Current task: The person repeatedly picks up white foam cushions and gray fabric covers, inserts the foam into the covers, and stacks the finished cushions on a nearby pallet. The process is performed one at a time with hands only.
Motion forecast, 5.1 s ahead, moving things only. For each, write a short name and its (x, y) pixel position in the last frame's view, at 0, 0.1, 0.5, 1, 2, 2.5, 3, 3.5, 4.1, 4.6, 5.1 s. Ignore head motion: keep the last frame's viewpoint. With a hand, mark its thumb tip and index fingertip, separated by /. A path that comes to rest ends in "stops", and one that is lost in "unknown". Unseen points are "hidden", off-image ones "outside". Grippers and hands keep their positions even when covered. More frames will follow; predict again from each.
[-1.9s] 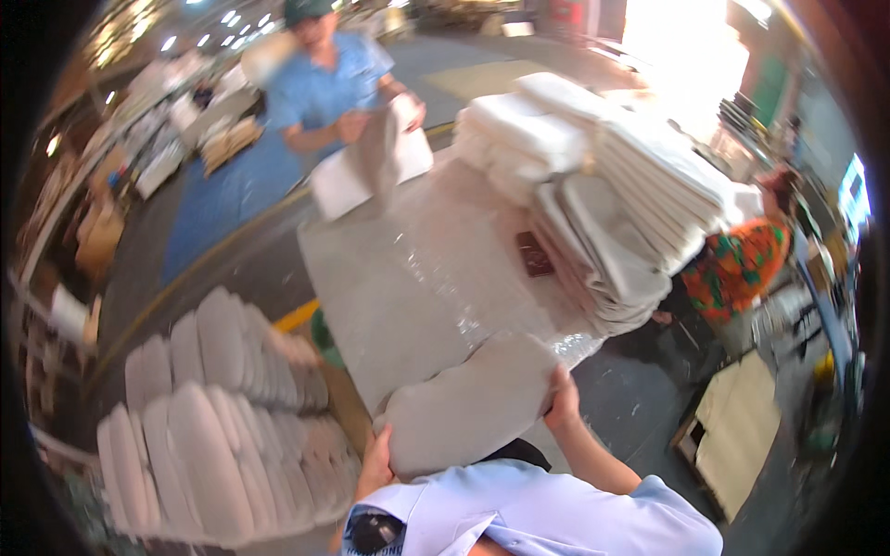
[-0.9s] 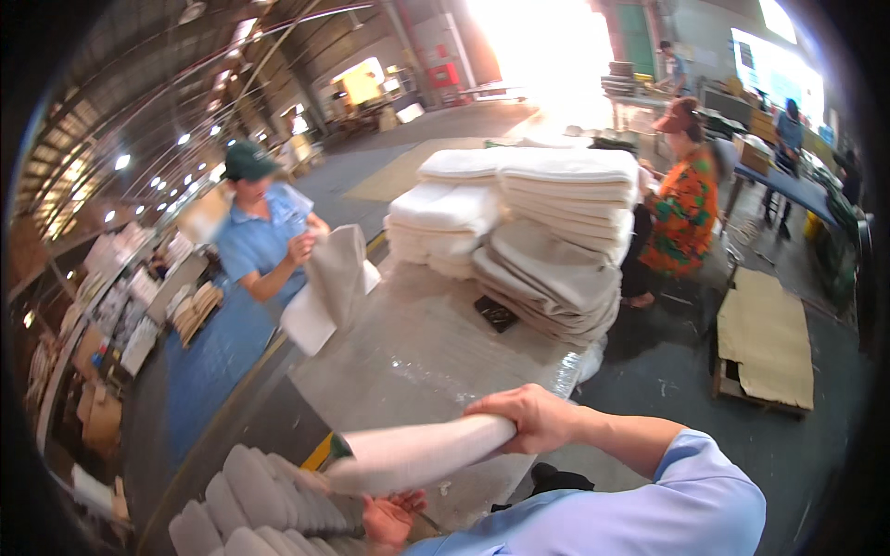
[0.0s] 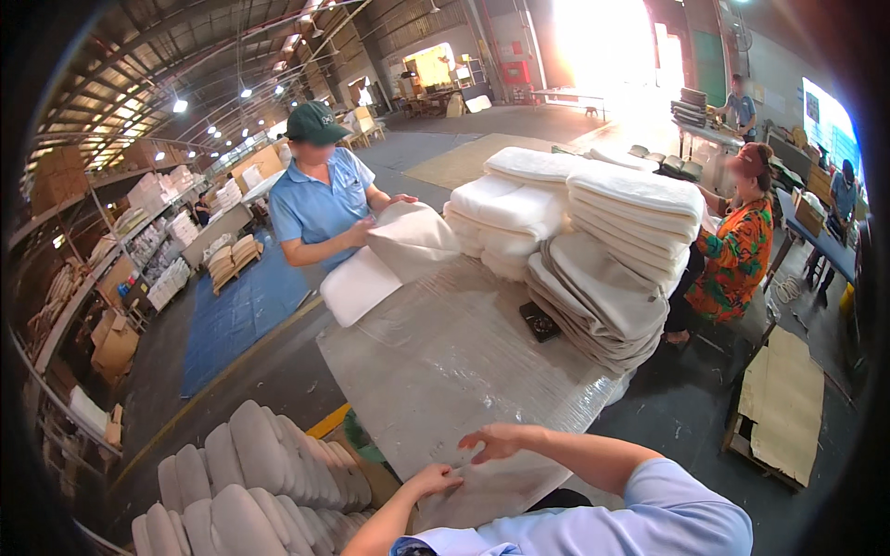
foam cushion in gray fabric cover: (489, 486) (497, 483) (497, 480) (500, 482) (497, 489) (498, 489) (498, 493) (493, 483) (483, 471) (491, 471) (530, 427)
left hand: (468, 481)/(457, 484) (475, 472)/(461, 477) (468, 466)/(459, 470) (472, 456)/(465, 467) (446, 483)/(433, 493) (440, 475)/(434, 487) (419, 526)/(407, 525) (391, 500)/(397, 507) (358, 476)/(391, 470) (371, 502)/(391, 501) (477, 484)/(494, 483)
right hand: (472, 465)/(457, 450) (487, 459)/(480, 442) (501, 445)/(504, 443) (491, 432)/(494, 433) (510, 434)/(515, 435) (505, 430)/(508, 429) (553, 441)/(564, 436) (544, 436)/(556, 416) (580, 409)/(554, 409) (574, 380)/(545, 396) (534, 308)/(505, 335)

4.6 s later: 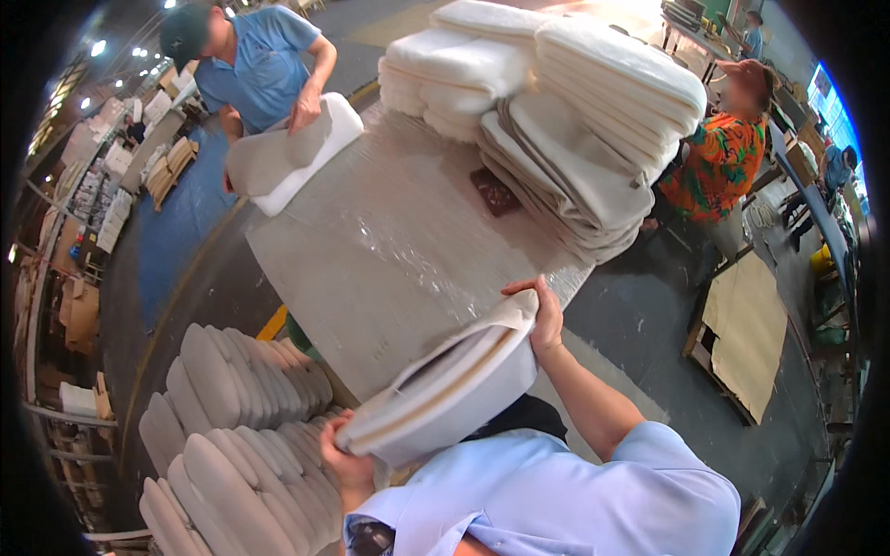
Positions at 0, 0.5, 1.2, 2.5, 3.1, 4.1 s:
foam cushion in gray fabric cover: (445, 384) (489, 326) (473, 308) (483, 329) (479, 325) (467, 319)
left hand: (322, 425)/(341, 421) (430, 398)/(451, 390) (418, 193)/(433, 190) (469, 261)/(437, 233) (447, 211)/(446, 219) (442, 148)/(459, 159)
right hand: (544, 273)/(508, 289) (494, 176)/(457, 208) (456, 169)/(431, 185) (474, 207)/(457, 221) (467, 227)/(459, 210) (444, 223)/(439, 221)

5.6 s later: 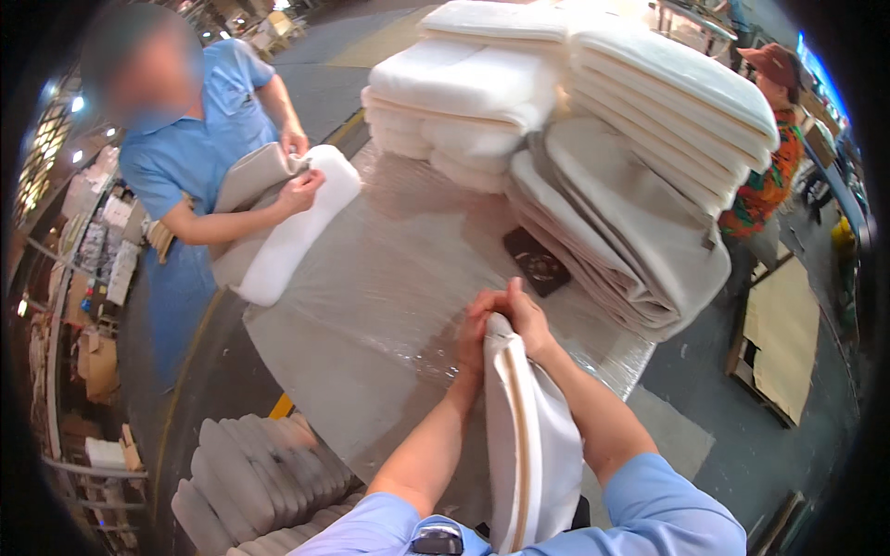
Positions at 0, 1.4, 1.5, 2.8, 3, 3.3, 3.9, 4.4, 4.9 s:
foam cushion in gray fabric cover: (528, 434) (535, 453) (535, 457) (472, 492) (431, 497) (385, 503) (407, 483) (478, 463) (495, 472)
left hand: (486, 309)/(499, 296) (525, 384)/(540, 376) (523, 387)/(539, 379) (284, 398)/(368, 417) (241, 432)/(319, 449) (203, 474)/(252, 468) (278, 527)/(297, 518) (436, 541)/(416, 510) (487, 438)/(478, 400)
right hand: (518, 274)/(471, 315) (540, 294)/(486, 332) (538, 295)/(483, 333) (456, 392)/(414, 413) (460, 438)/(426, 457) (479, 483)/(455, 501) (541, 413)/(508, 429) (540, 315)/(519, 326) (520, 378)/(534, 338)

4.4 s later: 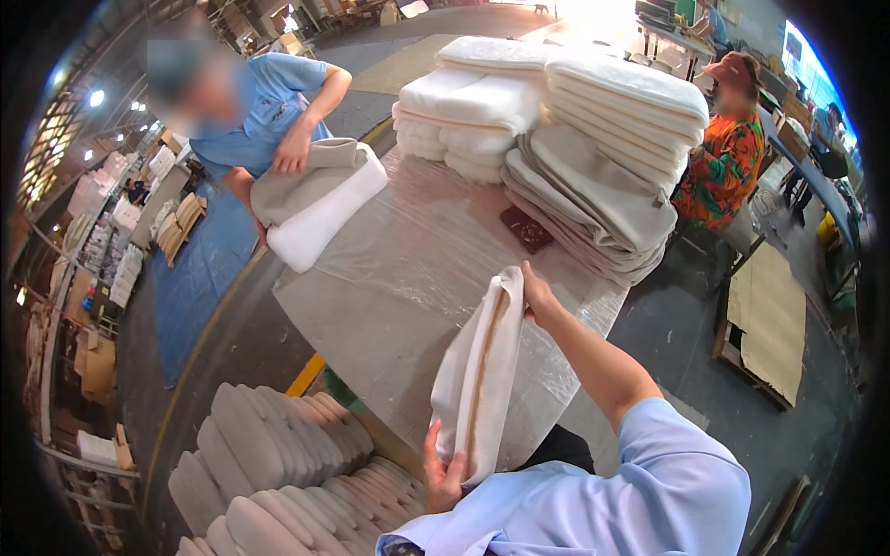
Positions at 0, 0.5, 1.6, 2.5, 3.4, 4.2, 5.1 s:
foam cushion in gray fabric cover: (481, 378) (497, 378) (521, 373) (506, 359) (497, 361) (496, 352) (456, 314)
left hand: (450, 449)/(430, 422) (488, 335)/(479, 305) (507, 285)/(510, 281) (487, 269)/(490, 270) (480, 237)/(492, 232) (471, 262)/(484, 261) (499, 362)/(423, 281)
right hand: (520, 259)/(506, 278) (508, 294)/(517, 272) (514, 309)/(520, 309) (519, 237)/(490, 254) (512, 221)/(506, 218) (522, 237)/(504, 235) (431, 259)/(442, 221)

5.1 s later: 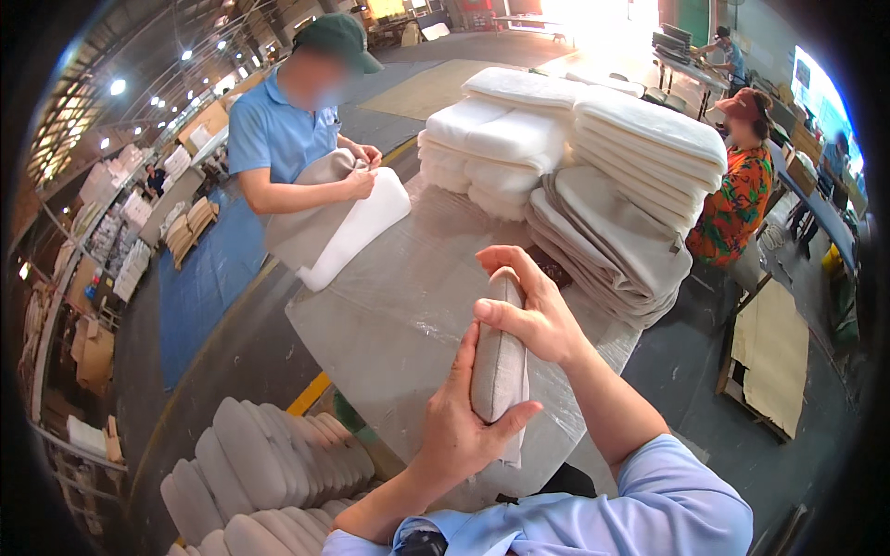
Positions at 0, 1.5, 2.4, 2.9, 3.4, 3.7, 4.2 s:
foam cushion in gray fabric cover: (501, 361) (451, 451) (451, 466) (438, 472) (418, 471) (447, 461) (525, 410)
left hand: (538, 411)/(469, 326) (407, 530)/(372, 483) (407, 520)/(357, 473) (388, 531)/(337, 493) (345, 512)/(311, 486) (354, 494)/(356, 484) (491, 490)/(514, 491)
right hand: (481, 306)/(490, 265) (520, 373)/(508, 385) (444, 450)/(437, 430) (501, 410)/(505, 412) (519, 396)/(506, 405) (510, 340)/(485, 359) (517, 283)/(498, 278)

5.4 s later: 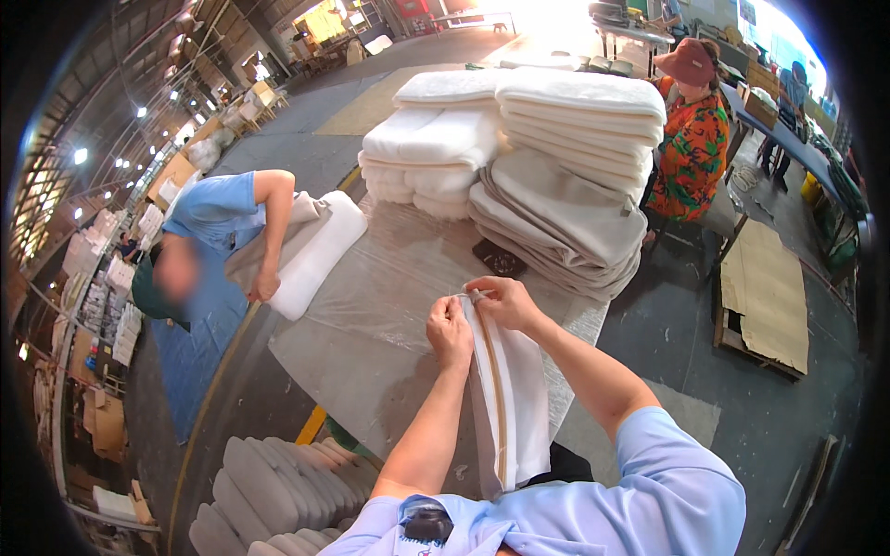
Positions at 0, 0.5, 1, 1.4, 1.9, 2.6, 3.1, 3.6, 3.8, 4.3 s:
foam cushion in gray fabric cover: (506, 392) (505, 396) (494, 405) (491, 400) (499, 408) (507, 404) (508, 401) (509, 403) (504, 411) (498, 404)
left hand: (454, 293)/(458, 298) (459, 288)/(465, 292) (500, 242)/(511, 256) (472, 228)/(480, 224) (501, 252)/(500, 248) (517, 263)/(520, 261) (511, 269)/(515, 271) (489, 283)/(499, 290) (474, 287)/(484, 292) (466, 289)/(453, 276)
right hand: (481, 302)/(470, 287) (472, 297)/(467, 289) (453, 304)/(457, 301) (451, 293)/(453, 287) (470, 298)/(474, 293) (700, 487)/(723, 490) (734, 516)/(737, 516) (517, 292)/(499, 300) (480, 298)/(463, 307) (476, 292)/(462, 301)

